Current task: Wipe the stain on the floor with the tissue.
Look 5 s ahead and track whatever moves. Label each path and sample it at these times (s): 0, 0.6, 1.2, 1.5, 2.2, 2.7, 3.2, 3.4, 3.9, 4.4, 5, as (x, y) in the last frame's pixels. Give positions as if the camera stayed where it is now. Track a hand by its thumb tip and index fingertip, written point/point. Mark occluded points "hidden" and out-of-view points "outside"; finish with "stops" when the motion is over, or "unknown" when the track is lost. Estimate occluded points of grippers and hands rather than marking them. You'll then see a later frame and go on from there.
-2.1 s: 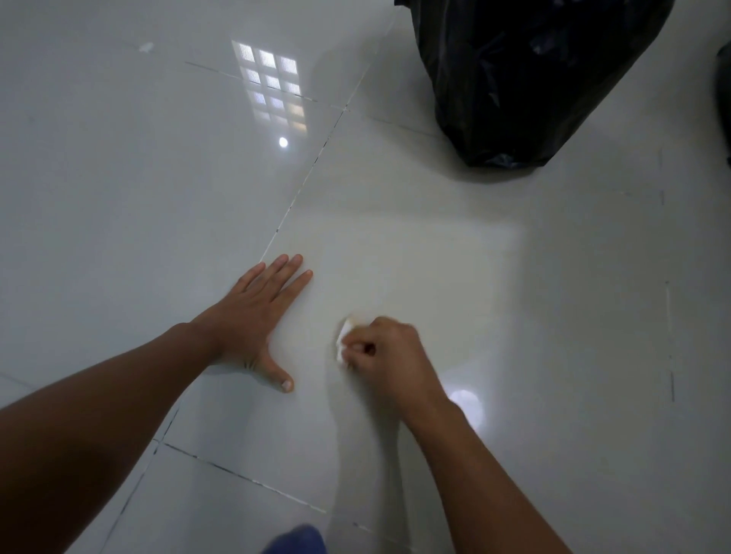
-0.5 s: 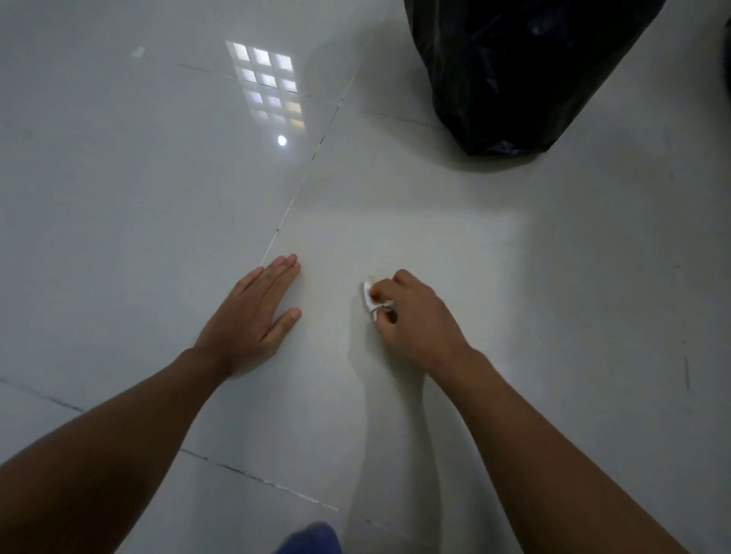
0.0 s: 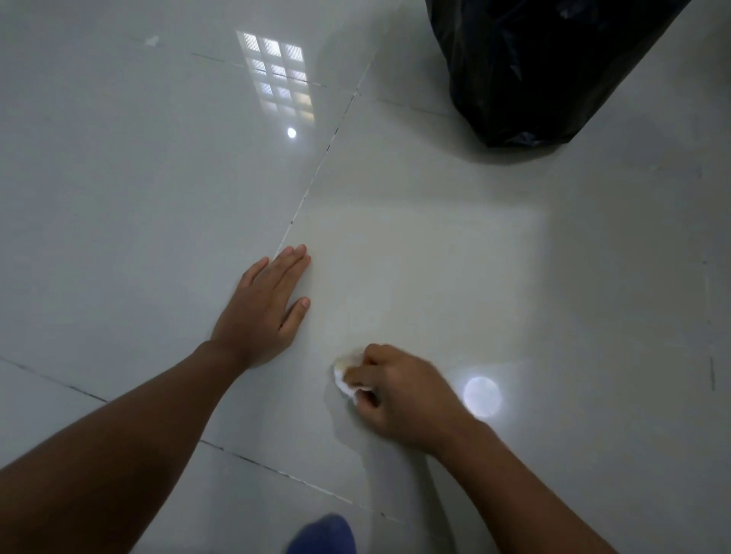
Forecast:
crumpled white tissue: (345, 377) (408, 354) (498, 350) (548, 330) (484, 305) (577, 347) (558, 326) (563, 297) (461, 222) (523, 380) (666, 417)
left hand: (303, 298)/(304, 259) (304, 299)/(305, 260) (305, 301)/(305, 261) (306, 300)/(305, 261) (308, 300)/(305, 261) (350, 298)/(348, 254) (367, 298)/(365, 262) stops
right hand: (360, 393)/(351, 382) (421, 371)/(410, 358) (494, 365)/(496, 359) (550, 344)/(552, 338) (489, 317)/(490, 311) (576, 363)/(576, 353) (557, 342)/(559, 335) (566, 310)/(561, 308) (465, 224)/(467, 229) (525, 401)/(524, 389) (666, 426)/(658, 436)

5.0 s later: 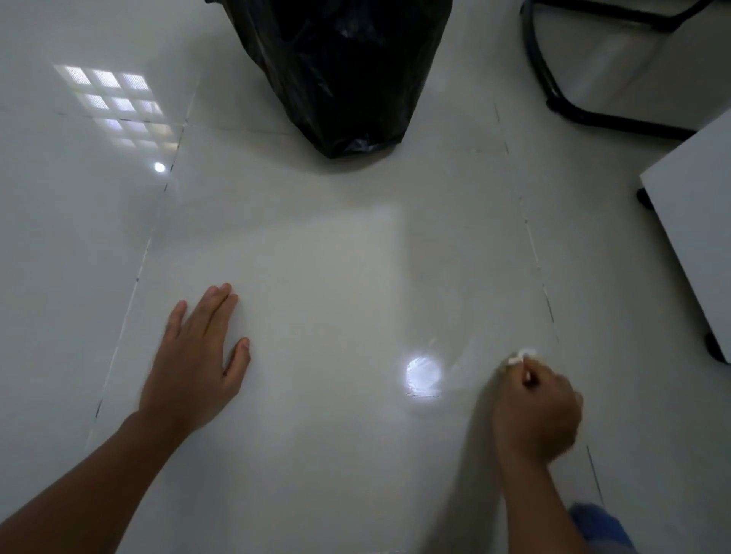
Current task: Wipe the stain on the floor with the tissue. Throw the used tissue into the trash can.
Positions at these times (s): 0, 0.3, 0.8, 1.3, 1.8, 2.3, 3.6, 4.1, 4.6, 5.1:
crumpled white tissue: (522, 359) (388, 372) (477, 356) (410, 259) (379, 254) (381, 269) (311, 327) (373, 296) (372, 288) outside
left hand: (241, 341)/(231, 301) (241, 340)/(230, 300) (242, 340)/(232, 300) (242, 340)/(231, 299) (242, 339)/(231, 299) (243, 340)/(232, 300) (241, 341)/(230, 300) (242, 341)/(229, 302) (243, 318)/(237, 287) (303, 16)/outside
right hand: (522, 367)/(521, 377) (394, 384)/(393, 385) (490, 367)/(487, 369) (411, 271)/(409, 272) (388, 263)/(387, 272) (388, 280)/(382, 278) (314, 339)/(315, 339) (375, 306)/(370, 302) (375, 293)/(372, 299) outside

